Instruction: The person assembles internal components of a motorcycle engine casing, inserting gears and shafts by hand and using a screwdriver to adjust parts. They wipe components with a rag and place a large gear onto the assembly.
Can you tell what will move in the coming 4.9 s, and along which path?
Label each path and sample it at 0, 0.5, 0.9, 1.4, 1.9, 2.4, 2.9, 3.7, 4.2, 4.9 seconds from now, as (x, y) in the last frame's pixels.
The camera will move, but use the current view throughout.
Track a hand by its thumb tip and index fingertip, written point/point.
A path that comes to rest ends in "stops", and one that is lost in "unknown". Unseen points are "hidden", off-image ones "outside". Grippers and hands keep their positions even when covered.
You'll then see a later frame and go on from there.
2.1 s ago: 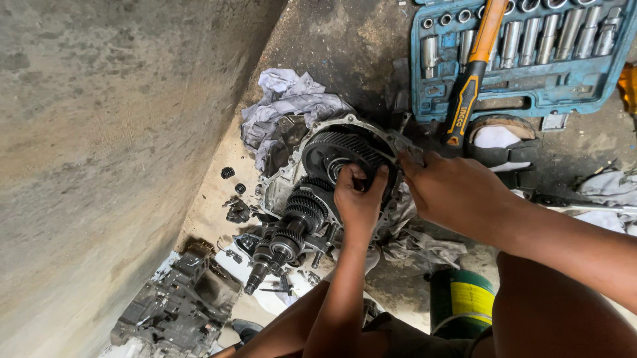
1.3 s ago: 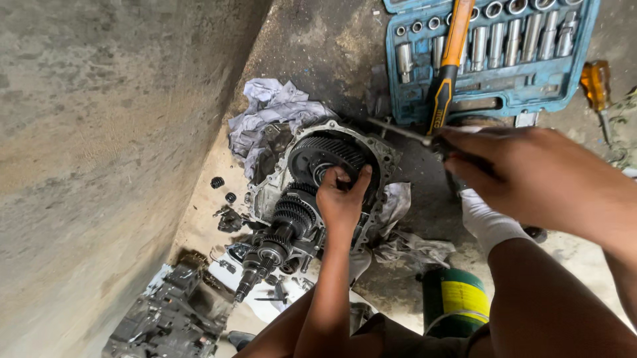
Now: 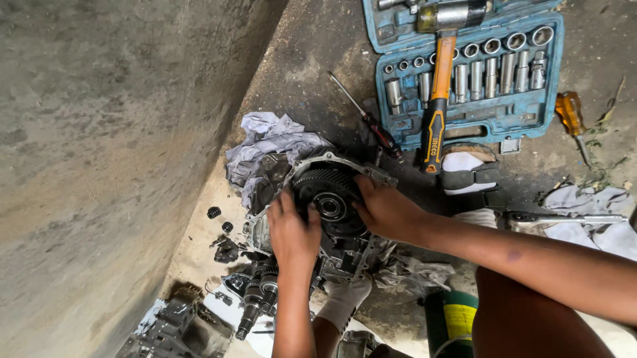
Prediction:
left hand: (312, 206)/(292, 192) (299, 213)/(287, 187) (309, 204)/(293, 180) (315, 203)/(304, 181) (314, 203)/(302, 182) (310, 199)/(301, 175) (322, 195)/(311, 172) (317, 194)/(312, 171) stops
right hand: (357, 205)/(359, 181) (354, 209)/(354, 181) (357, 205)/(357, 181) (357, 213)/(354, 166) (350, 219)/(347, 171) (343, 207)/(347, 175) (341, 201)/(347, 180) (344, 204)/(350, 179) (338, 202)/(344, 179) (342, 199)/(348, 178)

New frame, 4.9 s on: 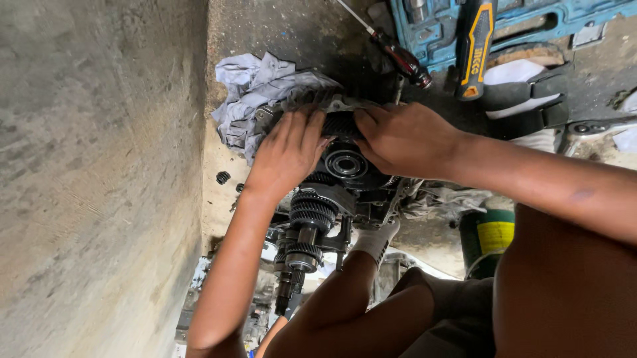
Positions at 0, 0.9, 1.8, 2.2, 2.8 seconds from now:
left hand: (326, 140)/(317, 110) (338, 137)/(317, 102) (254, 228)/(233, 211) outside (300, 357)/(266, 336)
right hand: (360, 145)/(363, 117) (368, 147)/(373, 120) (454, 112)/(477, 89) outside (413, 279)/(405, 254)

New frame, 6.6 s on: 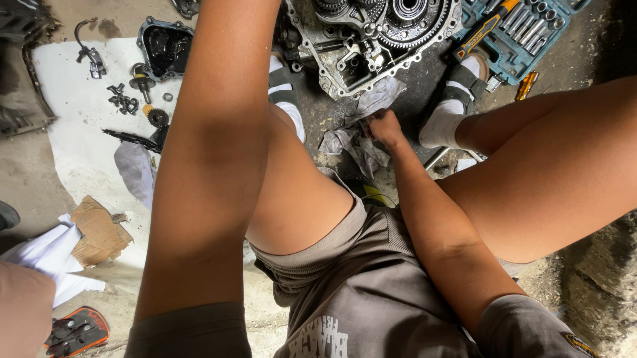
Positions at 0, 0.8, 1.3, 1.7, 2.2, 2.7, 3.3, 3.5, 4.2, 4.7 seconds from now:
right hand: (362, 110)/(361, 118) (358, 108)/(359, 112) (366, 107)/(366, 111) (366, 109)/(366, 114) (377, 115)/(380, 118) (382, 113)/(384, 115) (373, 109)/(378, 107) (375, 113)/(378, 109) (378, 116)/(380, 110) (346, 140)/(352, 136)

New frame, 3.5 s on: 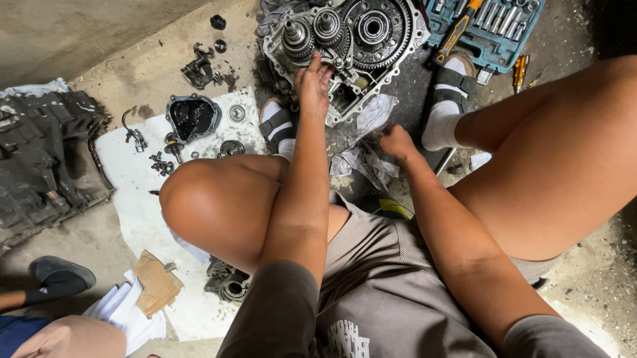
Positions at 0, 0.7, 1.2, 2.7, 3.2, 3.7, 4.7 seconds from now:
pair of meshed gear shafts with shift forks: (313, 35) (313, 35) (313, 35) (326, 37) (330, 43) (342, 50) (318, 36)
left hand: (317, 28)/(318, 35) (317, 28)/(318, 29) (316, 26)/(321, 36) (300, 71)/(323, 61) (293, 67)/(325, 55) (303, 65)/(332, 57) (286, 50)/(320, 50)
right hand: (372, 131)/(376, 127) (375, 133)/(377, 127) (350, 161)/(356, 157) (354, 51)/(355, 52) (348, 70)/(350, 62) (353, 75)/(360, 65) (368, 70)/(371, 55)

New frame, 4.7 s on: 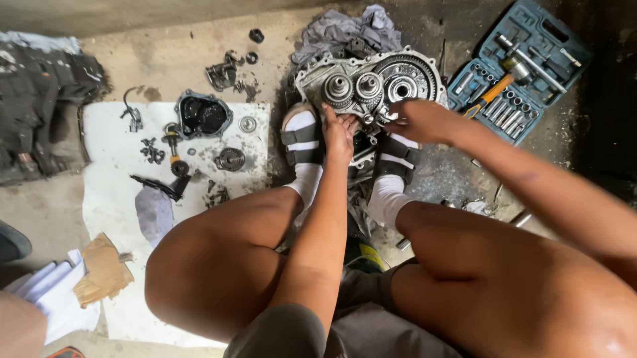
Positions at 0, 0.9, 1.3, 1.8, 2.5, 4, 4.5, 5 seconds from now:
left hand: (319, 91)/(347, 98) (318, 87)/(345, 93) (319, 91)/(344, 90) (320, 96)/(343, 99) (319, 99)/(344, 99) stops
right hand: (388, 132)/(393, 118) (371, 127)/(373, 125) (358, 118)/(371, 106) (358, 117)/(371, 110) (357, 121)/(369, 112) (357, 125)/(371, 127) (385, 116)/(394, 72) (366, 115)/(375, 97)

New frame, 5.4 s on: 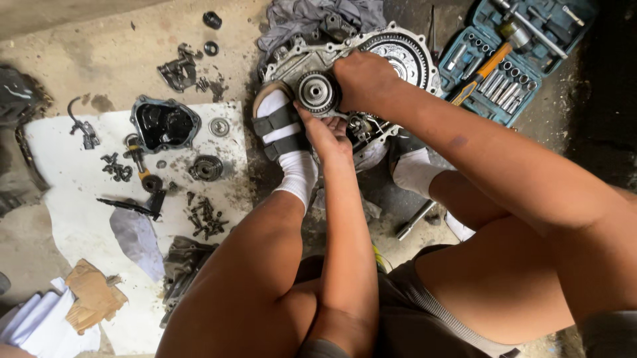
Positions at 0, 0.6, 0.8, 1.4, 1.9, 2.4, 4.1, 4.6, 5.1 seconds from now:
pair of meshed gear shafts with shift forks: (333, 92) (328, 94) (325, 94) (325, 93) (322, 98) (321, 94) hidden hidden (300, 71)

